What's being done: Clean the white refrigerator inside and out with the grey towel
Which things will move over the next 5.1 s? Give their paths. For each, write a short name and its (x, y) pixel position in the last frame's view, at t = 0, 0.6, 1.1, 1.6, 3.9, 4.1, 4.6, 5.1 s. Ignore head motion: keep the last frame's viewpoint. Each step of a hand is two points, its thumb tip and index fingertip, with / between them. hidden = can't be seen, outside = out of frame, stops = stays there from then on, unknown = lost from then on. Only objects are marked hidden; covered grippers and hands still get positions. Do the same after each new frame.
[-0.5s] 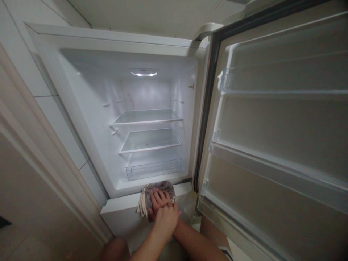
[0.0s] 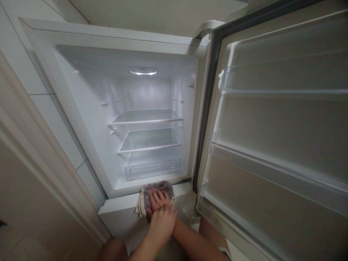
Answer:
grey patterned towel: (156, 197) (153, 197) (128, 203) (168, 196) (133, 202) (146, 202) (169, 197) (134, 205)
right hand: (148, 208)/(148, 192) (142, 212)/(143, 196) (110, 218)/(115, 200) (157, 200)/(161, 188) (120, 221)/(123, 197) (136, 217)/(140, 197) (160, 195)/(167, 189) (115, 216)/(126, 198)

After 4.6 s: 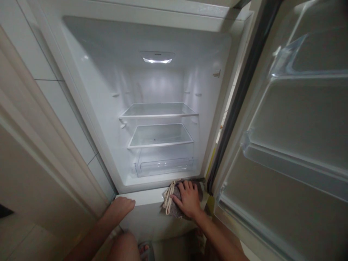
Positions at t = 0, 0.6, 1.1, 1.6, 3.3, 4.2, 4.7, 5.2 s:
grey patterned towel: (181, 196) (145, 202) (180, 199) (170, 200) (148, 206) (156, 201) (174, 222) (172, 230)
left hand: (128, 209)/(130, 208) (127, 201)/(130, 202) (125, 205)/(128, 205) (121, 209)/(128, 204) unknown
right hand: (171, 194)/(178, 187) (126, 213)/(137, 195) (171, 195)/(178, 187) (158, 195)/(164, 189) (145, 200)/(144, 193) (162, 206)/(162, 196) (187, 215)/(176, 218) (190, 218)/(175, 227)

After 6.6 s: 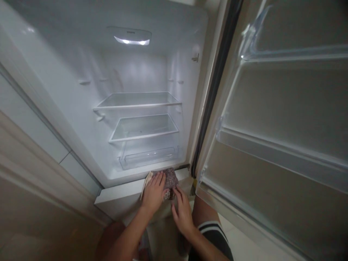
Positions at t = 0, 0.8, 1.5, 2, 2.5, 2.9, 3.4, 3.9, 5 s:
grey patterned towel: (162, 184) (111, 183) outside outside outside outside outside hidden (167, 181)
left hand: (164, 188)/(166, 175) (108, 185)/(101, 184) outside outside outside outside (30, 69)/outside unknown
right hand: (174, 202)/(172, 188) (172, 203)/(166, 193) (151, 185)/(147, 181) (150, 186)/(147, 180) (150, 187)/(148, 180) (150, 187)/(147, 180) (151, 185)/(148, 180) (149, 187)/(148, 182) (176, 192)/(181, 179)

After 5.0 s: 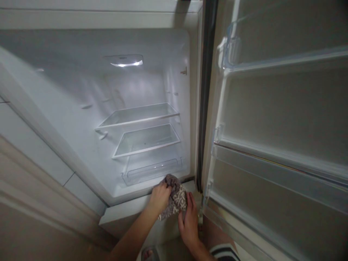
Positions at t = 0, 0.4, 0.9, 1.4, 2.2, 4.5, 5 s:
grey patterned towel: (172, 196) (187, 187) (138, 201) (140, 206) (154, 198) (138, 196) (144, 154)
clear plastic bin: (152, 170) (152, 170) (152, 170) (152, 170) (152, 170) (141, 182) (144, 147)
left hand: (166, 192)/(169, 191) (183, 187)/(185, 185) (135, 204)/(139, 198) (143, 215)/(139, 203) (154, 198)/(154, 193) (124, 202)/(132, 173) (137, 156)/(140, 142)
right hand: (182, 209)/(187, 194) (189, 217)/(192, 199) (140, 219)/(140, 199) (154, 194)/(155, 195) (168, 184)/(166, 181) (165, 199)/(164, 196) (162, 195)/(163, 192)

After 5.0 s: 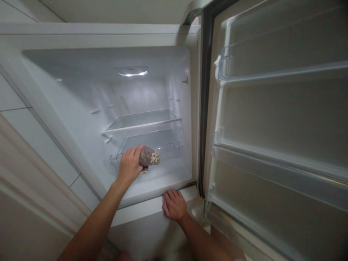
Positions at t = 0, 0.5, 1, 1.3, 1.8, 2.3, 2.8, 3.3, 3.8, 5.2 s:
grey patterned towel: (147, 158) (143, 186) (141, 188) (141, 185) (140, 186) (140, 190) (139, 192) (143, 207) (150, 230) (146, 235)
left hand: (140, 160)/(143, 146) (141, 191)/(138, 174) (144, 185)/(145, 178) (148, 196)/(147, 178) (136, 183)/(136, 185) (143, 200)/(144, 192) (138, 199)/(140, 189) unknown
right hand: (164, 201)/(165, 198) (164, 203)/(165, 199) (165, 203)/(165, 199) (164, 203)/(165, 199) (164, 203)/(166, 199) (164, 203)/(166, 199) (165, 203)/(166, 199) (164, 200)/(165, 200) (158, 208)/(158, 205) (148, 255)/(149, 230)

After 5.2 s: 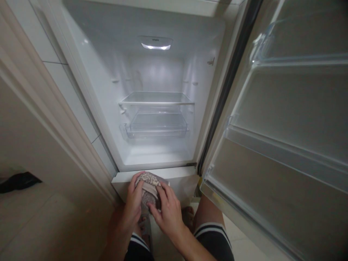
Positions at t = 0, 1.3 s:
left hand: (143, 180)/(144, 173) (152, 188)/(154, 184)
right hand: (151, 203)/(154, 187) (151, 180)/(147, 180)

